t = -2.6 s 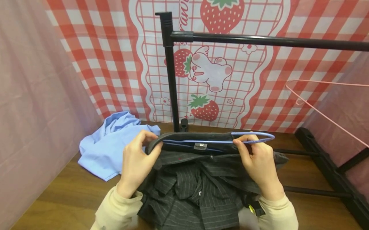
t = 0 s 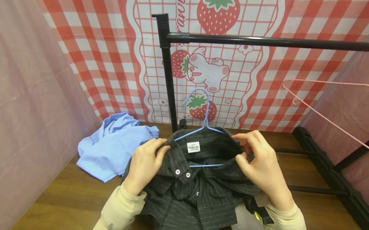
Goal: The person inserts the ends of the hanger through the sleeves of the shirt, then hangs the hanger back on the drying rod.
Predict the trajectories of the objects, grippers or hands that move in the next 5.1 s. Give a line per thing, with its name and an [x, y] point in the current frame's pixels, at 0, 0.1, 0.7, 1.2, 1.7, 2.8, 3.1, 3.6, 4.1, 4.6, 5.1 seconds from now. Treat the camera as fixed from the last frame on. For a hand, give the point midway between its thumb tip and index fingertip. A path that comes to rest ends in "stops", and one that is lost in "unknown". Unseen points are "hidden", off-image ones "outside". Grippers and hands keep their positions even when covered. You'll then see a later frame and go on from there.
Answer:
dark pinstriped shirt: [199, 185] [199, 185] [196, 184] [198, 183] [204, 177] [208, 176] [205, 183] [202, 185] stops
blue hanger: [205, 126] [205, 125] [206, 130] [212, 124] [250, 111] [247, 112] [223, 125] [214, 129] [209, 127] [208, 127] [214, 126]
left hand: [173, 144] [172, 143] [168, 141] [164, 139] [149, 131] [147, 144] [158, 131] [166, 144] [161, 140] stops
right hand: [242, 144] [238, 145] [229, 142] [238, 133] [274, 127] [272, 129] [250, 136] [243, 138] [245, 146] [257, 157] [272, 157]

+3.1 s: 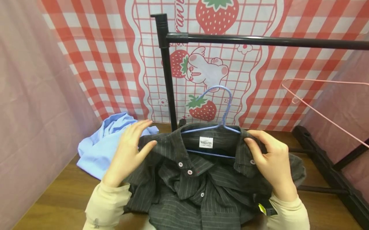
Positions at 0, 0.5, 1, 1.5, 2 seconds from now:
blue hanger: [222, 125] [213, 129] [208, 126] [207, 126] [213, 126]
left hand: [157, 131] [166, 144] [160, 140] stops
right hand: [249, 135] [242, 137] [245, 145] [256, 157] [272, 156]

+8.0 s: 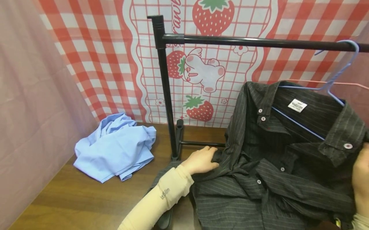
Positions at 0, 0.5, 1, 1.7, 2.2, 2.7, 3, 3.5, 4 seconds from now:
left hand: [221, 155] [199, 150] [177, 138] [144, 123] [134, 121] [127, 122] [122, 122] [122, 124] [121, 127]

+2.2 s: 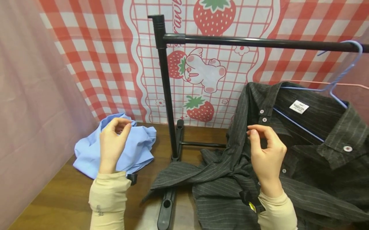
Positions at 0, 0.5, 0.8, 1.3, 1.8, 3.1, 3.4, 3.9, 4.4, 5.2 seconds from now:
left hand: [134, 122] [127, 122] [122, 122] [122, 125] [121, 127] [125, 129] [127, 129] [124, 126] [124, 132] [127, 138]
right hand: [255, 127] [216, 132] [202, 133] [180, 140] [162, 146] [152, 139] [151, 138] [152, 136] [151, 137] [150, 143]

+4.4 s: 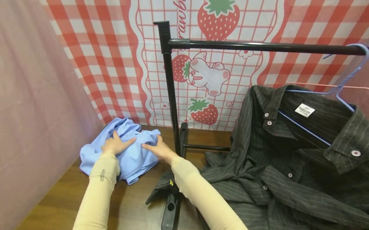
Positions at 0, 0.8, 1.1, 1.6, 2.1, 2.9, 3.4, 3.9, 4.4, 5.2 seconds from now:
light blue shirt: [124, 151] [127, 155] [130, 155] [135, 157] [139, 157] [148, 158] [159, 169] [167, 169] [188, 165] [206, 174]
left hand: [128, 134] [132, 140] [134, 140] [137, 140] [143, 139] [154, 141] [168, 153] [183, 167] [201, 173] [202, 176]
right hand: [155, 139] [155, 145] [154, 147] [153, 145] [157, 146] [162, 150] [177, 158] [190, 167] [215, 162] [245, 157]

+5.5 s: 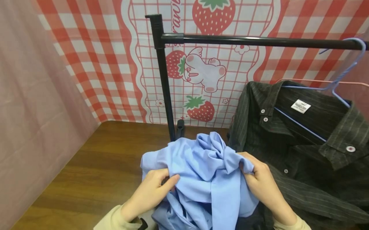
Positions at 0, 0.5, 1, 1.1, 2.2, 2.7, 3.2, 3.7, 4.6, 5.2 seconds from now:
light blue shirt: [202, 180] [199, 186] [201, 185] [201, 185] [195, 187] [196, 184] [198, 179] [204, 178] [202, 179] [204, 176]
left hand: [180, 181] [171, 189] [157, 181] [155, 179] [169, 161] [166, 145] [167, 137] [170, 135] [199, 166] [192, 158]
right hand: [240, 159] [241, 175] [249, 178] [251, 177] [234, 206] [235, 169] [222, 174] [196, 206] [213, 152] [214, 144]

